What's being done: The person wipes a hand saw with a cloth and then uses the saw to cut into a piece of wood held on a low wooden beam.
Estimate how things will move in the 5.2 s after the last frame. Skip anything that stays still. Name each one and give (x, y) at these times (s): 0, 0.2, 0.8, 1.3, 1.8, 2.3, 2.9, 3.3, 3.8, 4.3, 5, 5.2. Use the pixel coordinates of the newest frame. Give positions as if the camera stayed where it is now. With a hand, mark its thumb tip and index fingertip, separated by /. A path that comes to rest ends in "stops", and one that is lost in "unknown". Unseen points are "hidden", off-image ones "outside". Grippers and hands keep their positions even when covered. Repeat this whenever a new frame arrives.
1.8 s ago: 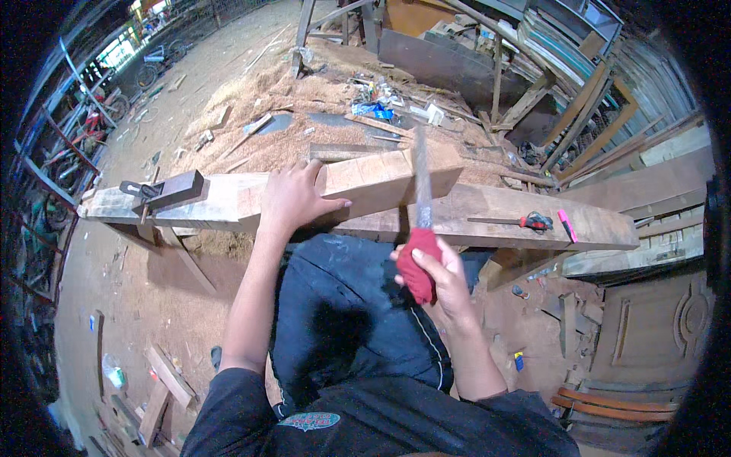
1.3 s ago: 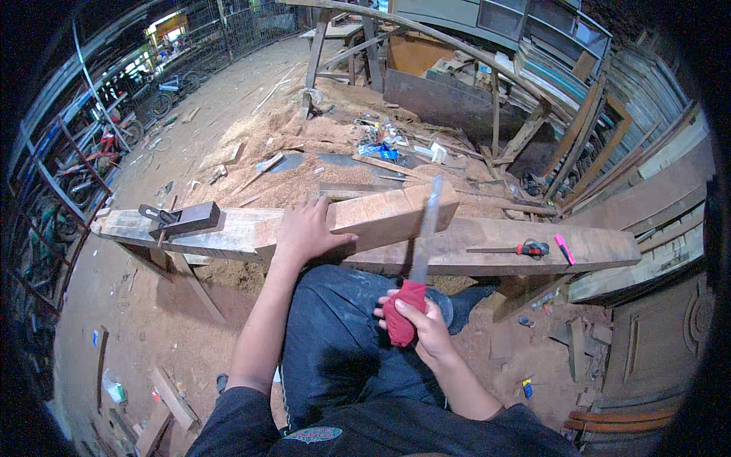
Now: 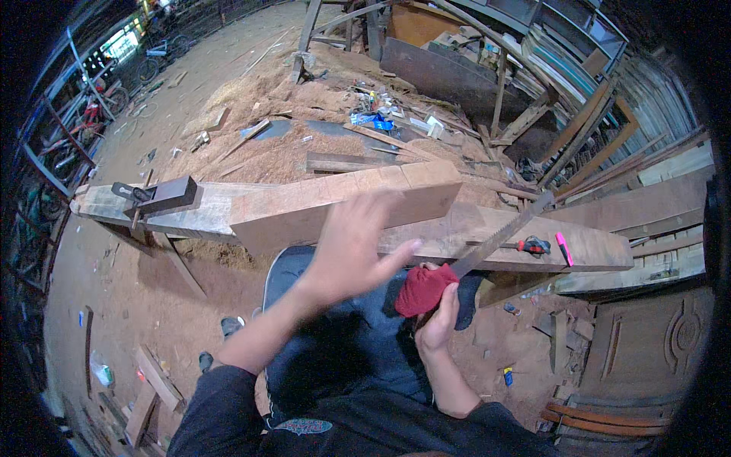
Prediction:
hand saw with red cloth-wrapped handle: (465, 264) (443, 272) (427, 307) (412, 338) (447, 289) (425, 289) (391, 296) (357, 304) (359, 312) (405, 305) (408, 313) (403, 312)
left hand: (412, 249)/(397, 194) (424, 301)/(415, 268) (406, 324)/(391, 306) (396, 336)/(398, 307) (365, 268)/(366, 255) (377, 277)/(376, 270) (393, 305)/(399, 293) (356, 285)/(359, 260) (345, 290)/(345, 258) (318, 279)/(264, 224) (332, 322)/(307, 290) (381, 315)/(385, 287)
right hand: (457, 284)/(434, 265) (424, 293)/(411, 276) (442, 317)/(461, 279) (416, 349)/(416, 358) (446, 308)/(430, 309) (426, 308)/(412, 307) (393, 322)/(381, 320) (368, 335)/(364, 340) (375, 337)/(376, 343) (400, 313)/(406, 314) stops

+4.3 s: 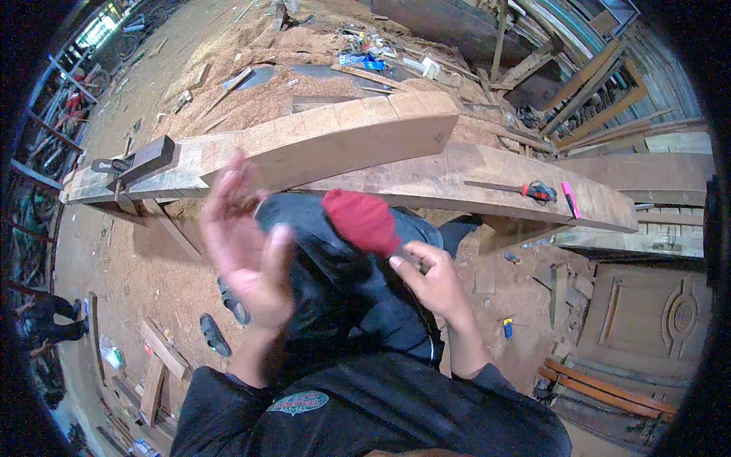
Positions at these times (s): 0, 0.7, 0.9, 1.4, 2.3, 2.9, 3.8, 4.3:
hand saw with red cloth-wrapped handle: (397, 251) (402, 260) (395, 260) (391, 254) (443, 240) (457, 207) (442, 186) (442, 196)
left hand: (286, 222)/(225, 166) (296, 275)/(263, 236) (371, 263)/(374, 231) (364, 267)/(365, 236) (417, 280)/(409, 233) (395, 198)/(373, 137) (337, 160)/(302, 119) (339, 160)/(305, 117)
right hand: (392, 261)/(399, 262) (398, 263)/(403, 262) (395, 265)/(399, 264) (396, 249)/(400, 231) (405, 263)/(400, 244) (422, 252)/(431, 227) (460, 249)/(486, 220) (462, 262)/(489, 229)

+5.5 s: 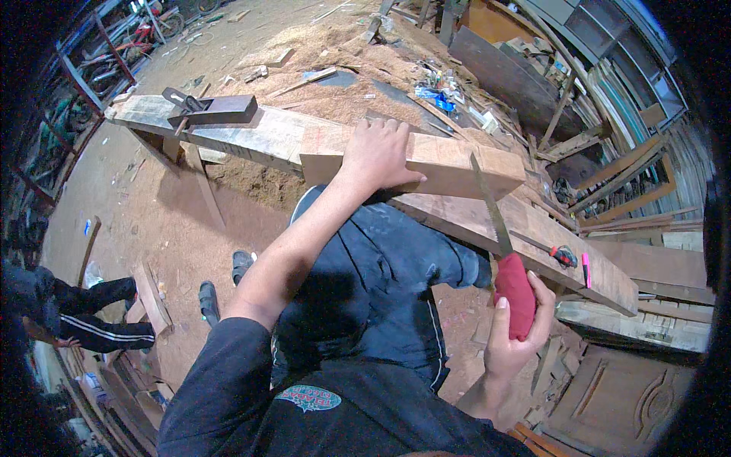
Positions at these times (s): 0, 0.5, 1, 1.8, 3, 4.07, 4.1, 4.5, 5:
hand saw with red cloth-wrapped handle: (504, 242) (498, 234) (484, 225) (487, 230) (479, 195) (475, 198) (475, 205) (467, 209) (464, 216)
right hand: (506, 298)/(529, 276) (496, 290)/(519, 268) (476, 285)/(492, 249) (475, 281)/(493, 250) (473, 244)/(488, 211) (464, 250)/(481, 218) (463, 256)/(481, 224) (447, 252)/(480, 210) (456, 238)/(453, 239)

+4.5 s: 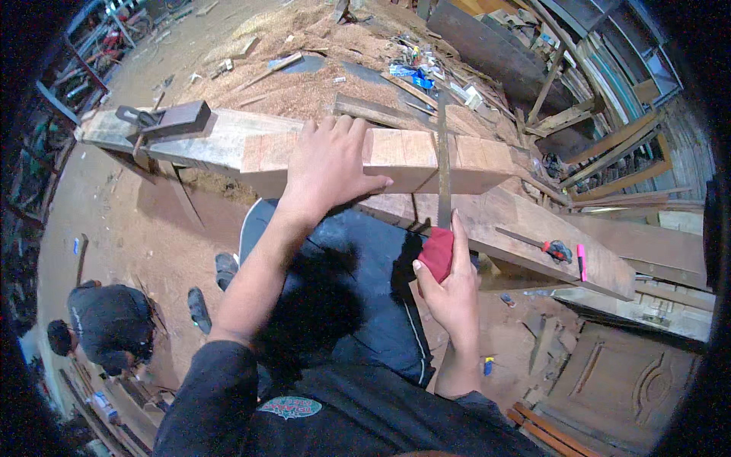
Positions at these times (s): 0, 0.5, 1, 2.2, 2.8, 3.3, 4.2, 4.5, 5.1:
hand saw with red cloth-wrapped handle: (444, 211) (442, 218) (426, 230) (499, 236) (520, 226) (477, 247) (513, 266) (522, 272) (523, 254)
wooden block with saw cuts: (380, 163) (379, 161) (381, 164) (382, 161) (371, 161) (370, 157) (402, 166) (405, 189) (383, 197)
left hand: (383, 179)/(358, 129) (378, 183)/(349, 132) (374, 181)/(347, 134) (390, 173)/(362, 124) (287, 147)/(276, 122) (243, 137)/(242, 124) (319, 188)/(308, 135) (318, 211)/(310, 169) (313, 224)/(313, 185)
right hand: (422, 263)/(459, 212) (432, 246)/(429, 245) (431, 272)/(404, 259) (481, 256)/(478, 242) (505, 241)/(501, 228) (457, 271)/(459, 262) (501, 290)/(488, 277) (509, 293)/(499, 278) (505, 274)/(505, 264)

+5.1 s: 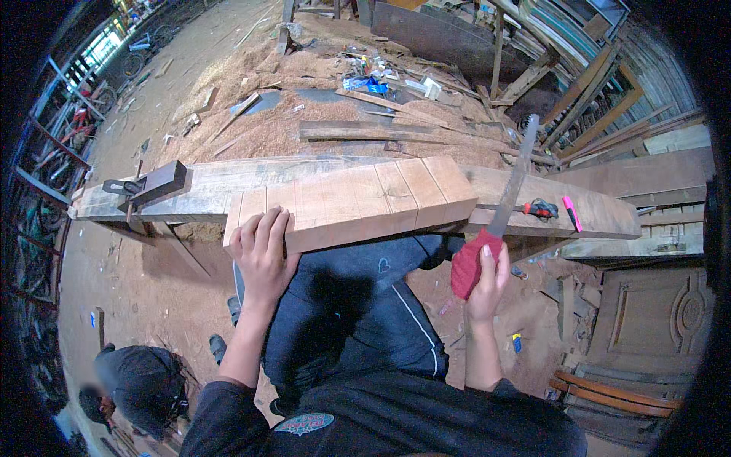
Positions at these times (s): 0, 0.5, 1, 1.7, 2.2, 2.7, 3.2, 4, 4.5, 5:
hand saw with red cloth-wrapped handle: (499, 222) (487, 210) (484, 202) (474, 198) (478, 201) (433, 207) (400, 215) (386, 214) stops
wooden block with saw cuts: (352, 206) (353, 203) (346, 197) (339, 185) stops
left hand: (294, 246)/(283, 210) (289, 245)/(261, 207) (233, 234)/(219, 219) (243, 214)/(229, 204) (253, 202)/(221, 187) (293, 169)/(272, 152) stops
right hand: (486, 246)/(484, 237) (471, 237)/(470, 229) (469, 229)/(467, 219) (460, 224)/(461, 217) (466, 227)/(468, 219) (433, 255)/(448, 221) (409, 258)/(418, 221) (387, 252)/(401, 208) stops

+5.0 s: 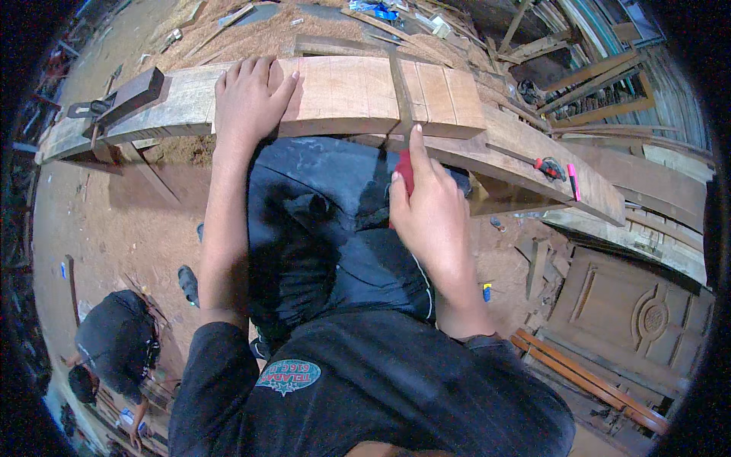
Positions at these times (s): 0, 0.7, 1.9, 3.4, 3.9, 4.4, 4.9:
hand saw with red cloth-wrapped handle: (408, 131) (412, 134) (407, 106) (419, 152) (421, 190) (445, 192) (370, 170)
left hand: (293, 74)/(268, 56) (294, 77)/(268, 55) (294, 74)/(269, 55) (294, 73)/(267, 54) (292, 74)/(267, 55) (285, 71)/(263, 53) (351, 221)/(348, 200)
right hand: (402, 177)/(424, 132) (404, 181)/(426, 134) (399, 143)/(420, 107) (417, 199)/(431, 149) (416, 245)/(432, 188) (436, 232)/(463, 185) (372, 221)/(369, 202)

